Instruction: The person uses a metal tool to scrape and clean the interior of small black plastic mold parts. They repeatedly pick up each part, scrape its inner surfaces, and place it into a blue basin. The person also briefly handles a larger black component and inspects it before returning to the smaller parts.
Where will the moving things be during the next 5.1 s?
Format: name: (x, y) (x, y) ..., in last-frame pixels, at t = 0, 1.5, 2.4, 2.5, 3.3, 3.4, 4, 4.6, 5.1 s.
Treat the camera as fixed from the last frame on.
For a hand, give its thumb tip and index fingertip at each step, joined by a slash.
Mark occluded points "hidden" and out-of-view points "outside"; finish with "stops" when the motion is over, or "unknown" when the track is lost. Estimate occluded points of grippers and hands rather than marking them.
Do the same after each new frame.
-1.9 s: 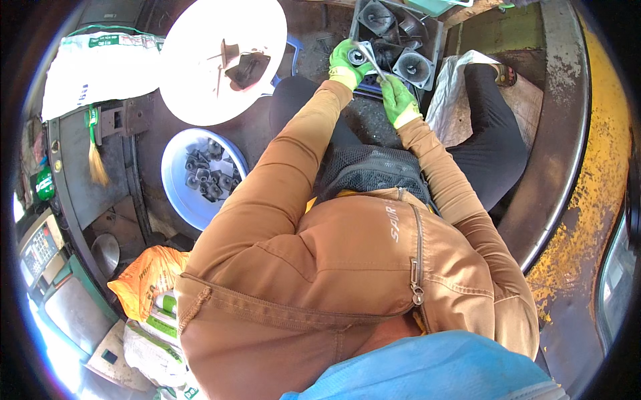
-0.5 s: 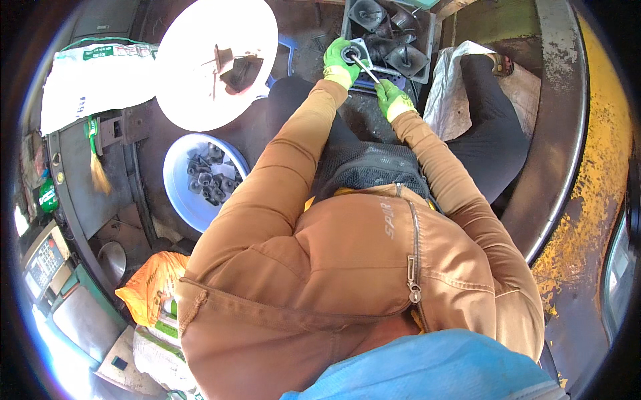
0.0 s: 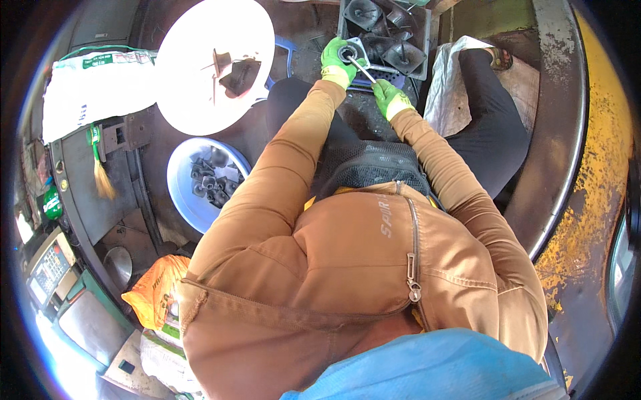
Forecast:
L-shaped metal rod tool: (364, 71) (448, 65) (452, 72) (452, 72) (370, 64) stops
black plastic horn-shaped part: (351, 53) outside stops
black plastic horn-shaped part: (404, 56) (404, 56) (413, 60) (413, 60) (347, 50) (351, 49) stops
left hand: (338, 43)/(342, 41) (306, 5)/outside (413, 78)/(404, 68) (412, 74)/(403, 65) (353, 61)/(328, 47) (360, 63)/(336, 39) (350, 45)/(346, 41) (343, 43)/(345, 41) (351, 45)/(347, 42)
right hand: (373, 86)/(374, 85) (449, 90)/(431, 88) (451, 92)/(439, 84) (450, 92)/(438, 84) (380, 79)/(382, 83) (380, 80)/(381, 86) (379, 80)/(380, 84) (377, 78)/(379, 82) (382, 82)/(384, 88)

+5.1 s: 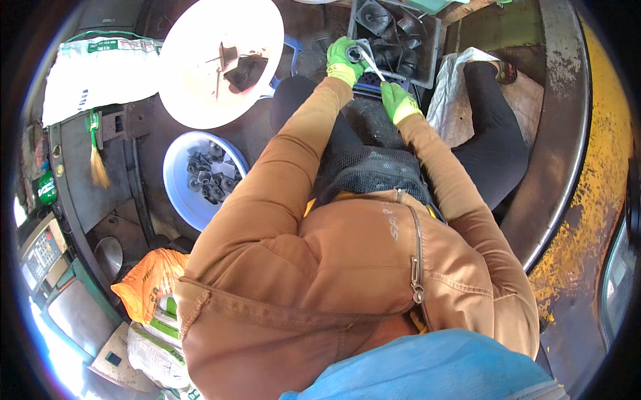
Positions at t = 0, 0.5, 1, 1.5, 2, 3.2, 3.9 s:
L-shaped metal rod tool: (374, 66) (372, 67) (375, 64) (369, 71) (443, 60) (385, 61) (400, 64)
black plastic horn-shaped part: (358, 54) (358, 54) (358, 53) (358, 55) (321, 4) hidden hidden
black plastic horn-shaped part: hidden hidden hidden hidden (389, 52) (364, 52) (364, 53)
left hand: (355, 47)/(351, 43) (359, 51)/(351, 44) (356, 48)/(352, 44) (357, 51)/(350, 43) (343, 7)/(327, 2) (348, 69)/(354, 67) (374, 67)/(361, 43)
right hand: (384, 86)/(385, 91) (381, 86)/(382, 91) (384, 84)/(386, 89) (380, 84)/(382, 90) (443, 90)/(432, 96) (393, 84)/(387, 88) (396, 90)/(395, 89)

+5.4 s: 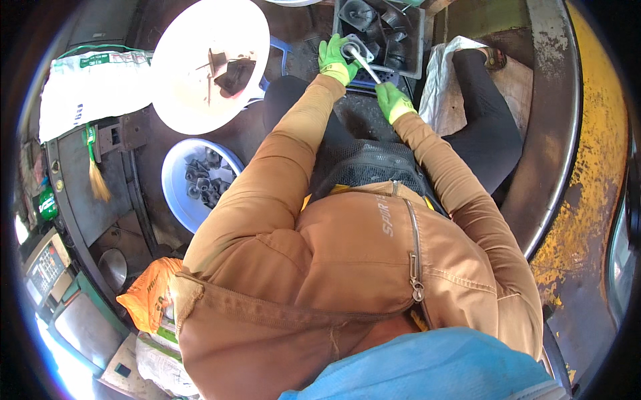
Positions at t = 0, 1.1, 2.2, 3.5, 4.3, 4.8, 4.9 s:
L-shaped metal rod tool: (368, 68) (445, 51) (367, 65) (382, 53) (372, 68) (370, 67) (375, 58)
black plastic horn-shaped part: (353, 51) outside hidden hidden hidden hidden hidden
black plastic horn-shaped part: (358, 13) (358, 13) (350, 48) stops
left hand: (363, 66)/(340, 36) (326, 0)/outside (348, 67)/(337, 53) (362, 63)/(347, 39) stops
right hand: (379, 87)/(381, 90) (443, 82)/(433, 93) (378, 83)/(380, 88) (384, 84)/(385, 87) (383, 83)/(386, 88) (380, 88)/(381, 88) (379, 87)/(381, 88)

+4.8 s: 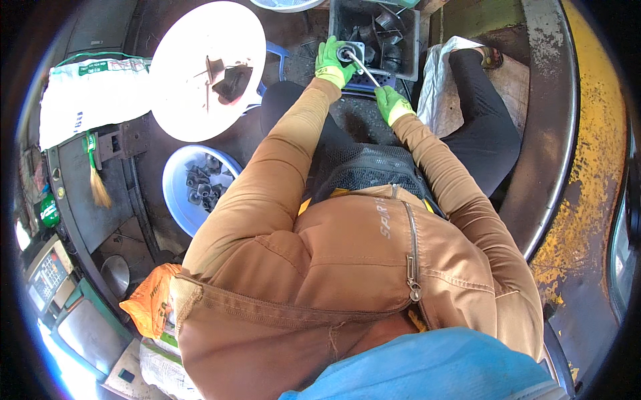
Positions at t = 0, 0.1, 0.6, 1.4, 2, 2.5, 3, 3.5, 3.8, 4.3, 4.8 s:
L-shaped metal rod tool: (366, 71) (371, 61) (364, 70) (366, 67) (454, 64) (454, 61) (360, 67) (392, 54) (368, 59) (377, 55) (374, 54)
black plastic horn-shaped part: (349, 55) (348, 54) (349, 55) (348, 55) outside outside hidden hidden hidden hidden hidden
black plastic horn-shaped part: hidden hidden hidden (388, 22) (388, 22) (394, 19) (334, 57) (345, 52) stops
left hand: (360, 67)/(344, 43) (360, 68)/(343, 44) (358, 66)/(338, 41) (359, 69)/(342, 44) (324, 5)/outside (389, 11)/(390, 5) (325, 58)/(314, 50) (356, 58)/(339, 40) (354, 53)/(339, 41) (356, 60)/(342, 40) (357, 60)/(339, 41)
right hand: (376, 92)/(378, 92) (376, 91)/(378, 91) (375, 90)/(378, 93) (378, 93)/(380, 95) (448, 94)/(437, 100) (445, 88)/(436, 98) (372, 88)/(375, 90) (381, 87)/(382, 86) (375, 88)/(378, 88) (377, 83)/(381, 86) (377, 82)/(381, 84)

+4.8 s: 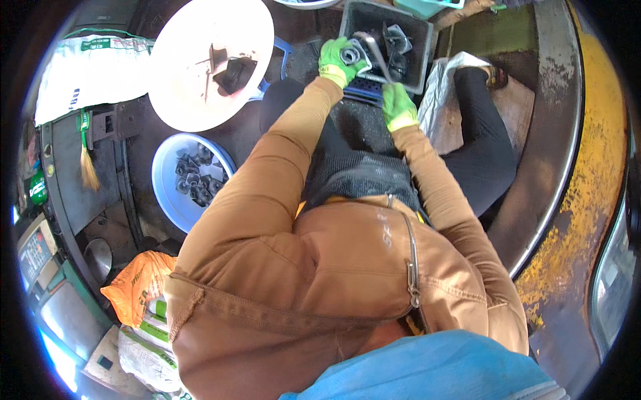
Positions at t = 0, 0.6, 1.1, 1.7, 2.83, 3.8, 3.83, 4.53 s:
L-shaped metal rod tool: (382, 62) (372, 70) (371, 67) (379, 67) (371, 68) (458, 74) (455, 72) (361, 75)
black plastic horn-shaped part: (353, 57) (352, 57) (352, 57) (353, 58) (349, 59) outside outside hidden
black plastic horn-shaped part: (368, 56) (368, 56) (368, 56) (368, 56) (368, 56) (368, 56) (368, 56) (339, 61)
left hand: (363, 65)/(348, 44) (361, 65)/(350, 44) (364, 67)/(350, 42) (362, 69)/(349, 45) (357, 71)/(345, 44) (367, 30)/(370, 19) (371, 41)/(382, 33) (327, 59)/(319, 53)
right hand: (382, 91)/(384, 93) (382, 91)/(386, 93) (381, 92)/(384, 96) (384, 95)/(388, 98) (379, 94)/(382, 98) (446, 104)/(433, 102) (444, 102)/(430, 102) (370, 94)/(371, 102)

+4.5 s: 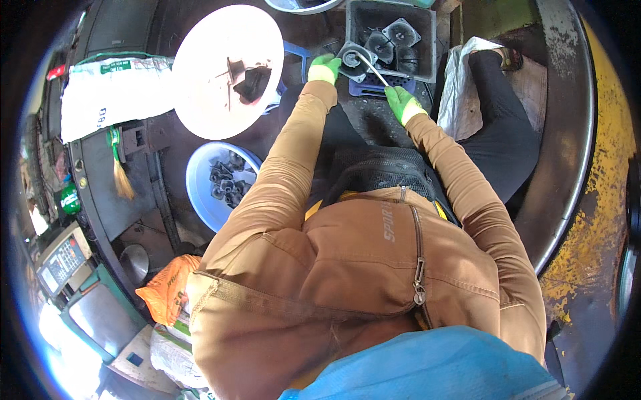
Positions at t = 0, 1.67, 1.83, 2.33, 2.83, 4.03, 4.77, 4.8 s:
L-shaped metal rod tool: (375, 71) (377, 74) (382, 62) (384, 60) (381, 63) (387, 61) (385, 70) (385, 64)
left hand: (341, 59)/(333, 55) (377, 65)/(363, 52) (377, 64)/(362, 50) (379, 63)/(361, 46) (375, 63)/(360, 47) (380, 63)/(367, 48) (376, 65)/(361, 48) (376, 66)/(362, 47)
right hand: (386, 89)/(389, 96) (388, 94)/(392, 96) (391, 90)/(394, 94) (392, 89)/(395, 91) (388, 91)/(391, 93) (397, 88)/(400, 92) stops

